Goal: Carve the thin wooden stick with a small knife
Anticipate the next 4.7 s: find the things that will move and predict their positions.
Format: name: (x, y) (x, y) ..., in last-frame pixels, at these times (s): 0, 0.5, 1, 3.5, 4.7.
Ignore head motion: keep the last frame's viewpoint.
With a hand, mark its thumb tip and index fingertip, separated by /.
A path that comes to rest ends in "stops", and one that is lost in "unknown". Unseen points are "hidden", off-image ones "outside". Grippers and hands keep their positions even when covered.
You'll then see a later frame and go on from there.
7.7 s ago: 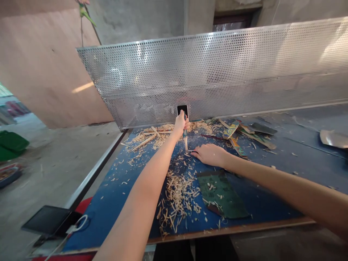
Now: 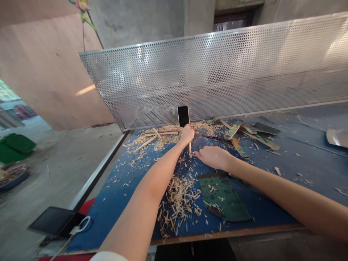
thin wooden stick: (190, 143) (190, 143) (190, 143) (186, 139) (185, 151)
orange-handled utility knife: (200, 154) (209, 142) (200, 151) (204, 159) (204, 159)
slim dark red carving tool: (212, 138) (212, 138) (212, 138) (204, 121) (199, 132)
left hand: (190, 130)/(192, 128) (189, 129)/(192, 127) (189, 130)/(192, 129) (188, 144)/(191, 150) (196, 149)/(192, 146)
right hand: (195, 153)/(202, 157) (203, 142)/(212, 146) (194, 150)/(202, 154) (199, 123)/(200, 126) (198, 135)/(194, 138)

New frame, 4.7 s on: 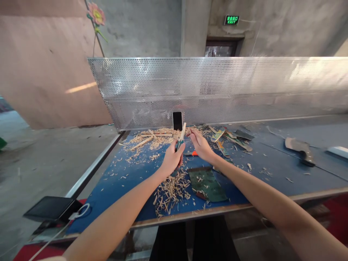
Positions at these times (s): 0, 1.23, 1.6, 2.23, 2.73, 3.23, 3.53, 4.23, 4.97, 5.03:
thin wooden stick: (179, 146) (177, 161) (177, 159) (176, 162) (176, 161) (173, 161) (174, 153) (175, 148) (173, 164) (171, 162)
slim dark red carving tool: (191, 132) (187, 141) (185, 146) (192, 136) (189, 136) (188, 142) (188, 138) (188, 135) (191, 138) (192, 137)
left hand: (187, 144)/(184, 143) (186, 143)/(183, 151) (185, 142)/(182, 149) (190, 148)/(186, 155) (185, 148)/(182, 154) (186, 145)/(182, 151) (185, 144)/(183, 149) (188, 143)/(183, 148) (185, 145)/(187, 151) (182, 144)/(187, 149)
right hand: (190, 134)/(187, 137) (187, 144)/(187, 146) (185, 146)/(185, 151) (193, 139)/(194, 140) (189, 137)/(191, 146) (188, 141)/(188, 150) (190, 140)/(190, 144) (190, 136)/(191, 138) (185, 143)/(187, 145) (185, 143)/(188, 146)

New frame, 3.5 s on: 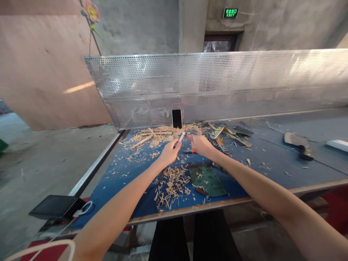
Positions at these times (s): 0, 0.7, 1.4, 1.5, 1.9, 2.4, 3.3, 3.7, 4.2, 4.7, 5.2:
thin wooden stick: (174, 150) (175, 146) (173, 161) (171, 159) (172, 133) (173, 134) stops
orange-handled utility knife: (193, 152) (193, 152) (193, 152) (193, 152) (193, 152) (196, 148) (203, 138) stops
slim dark red carving tool: (188, 136) (188, 132) (190, 135) (191, 135) (191, 137) (219, 133) (182, 150) stops
left hand: (184, 141)/(182, 146) (187, 141)/(183, 145) (184, 142)/(186, 148) (181, 141)/(186, 147) (162, 121)/(164, 128) unknown
right hand: (189, 137)/(190, 142) (190, 134)/(191, 135) (185, 140)/(187, 143) (185, 140)/(188, 143) (183, 137)/(189, 143) (199, 151)/(202, 147) (184, 150)/(183, 152) (183, 151)/(185, 154) (184, 150)/(184, 152) (184, 152)/(186, 154) (183, 152)/(186, 156)

